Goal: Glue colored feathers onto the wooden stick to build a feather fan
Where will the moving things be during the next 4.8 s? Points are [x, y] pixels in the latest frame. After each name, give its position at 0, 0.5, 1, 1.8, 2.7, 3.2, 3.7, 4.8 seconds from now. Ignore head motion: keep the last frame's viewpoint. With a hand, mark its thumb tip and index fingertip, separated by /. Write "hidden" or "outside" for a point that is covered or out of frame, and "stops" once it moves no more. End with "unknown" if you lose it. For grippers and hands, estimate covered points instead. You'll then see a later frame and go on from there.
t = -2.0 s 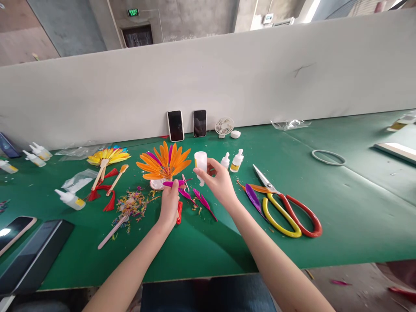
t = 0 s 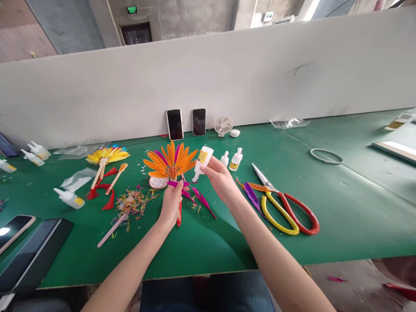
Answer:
right hand: [199, 164]/[196, 156] [196, 165]/[198, 163] [198, 164]/[198, 168] [198, 163]/[199, 164] [196, 167]/[196, 167] [200, 166]/[199, 167] [198, 164]/[197, 163] [200, 166]/[200, 168]

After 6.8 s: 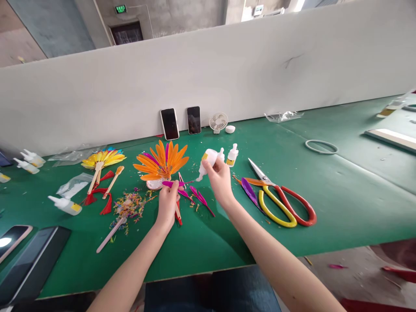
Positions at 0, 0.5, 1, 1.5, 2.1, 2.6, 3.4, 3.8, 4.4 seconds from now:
orange feather fan on wooden stick: [163, 167] [149, 165] [158, 164] [162, 162] [177, 163] [180, 164] stops
magenta feather: [172, 185] [163, 180] [173, 182] [180, 178] [196, 143] [189, 146] [189, 145] [188, 146] [186, 146]
white glue bottle with yellow label: [207, 162] [212, 192] [216, 194] stops
left hand: [180, 178]/[177, 190] [170, 174]/[171, 183] [179, 177]/[174, 189] [185, 180]/[182, 187] [177, 185]/[178, 187] [181, 187]/[183, 189] [182, 187]/[185, 189] stops
right hand: [204, 159]/[205, 166] [205, 189]/[203, 186] [183, 185]/[179, 178] [190, 178]/[184, 181] [195, 145]/[196, 149] [187, 148]/[190, 151] [186, 149]/[189, 150] [186, 150]/[189, 146] [190, 145]/[190, 139]

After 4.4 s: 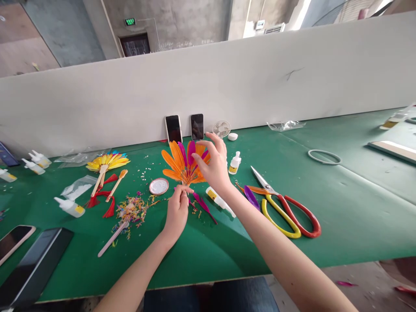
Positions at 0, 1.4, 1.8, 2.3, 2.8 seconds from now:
orange feather fan on wooden stick: [186, 169] [183, 169] [182, 168] [176, 163] [178, 160]
magenta feather: [191, 153] [190, 148] [188, 148] [167, 149] [172, 147]
left hand: [185, 193]/[191, 194] [186, 190]/[191, 193] [185, 191]/[189, 192] [174, 185]/[177, 186] [180, 186]/[174, 189]
right hand: [195, 152]/[195, 145] [193, 171]/[184, 167] [192, 176]/[183, 170] [181, 193]/[177, 187] [176, 200]/[173, 195]

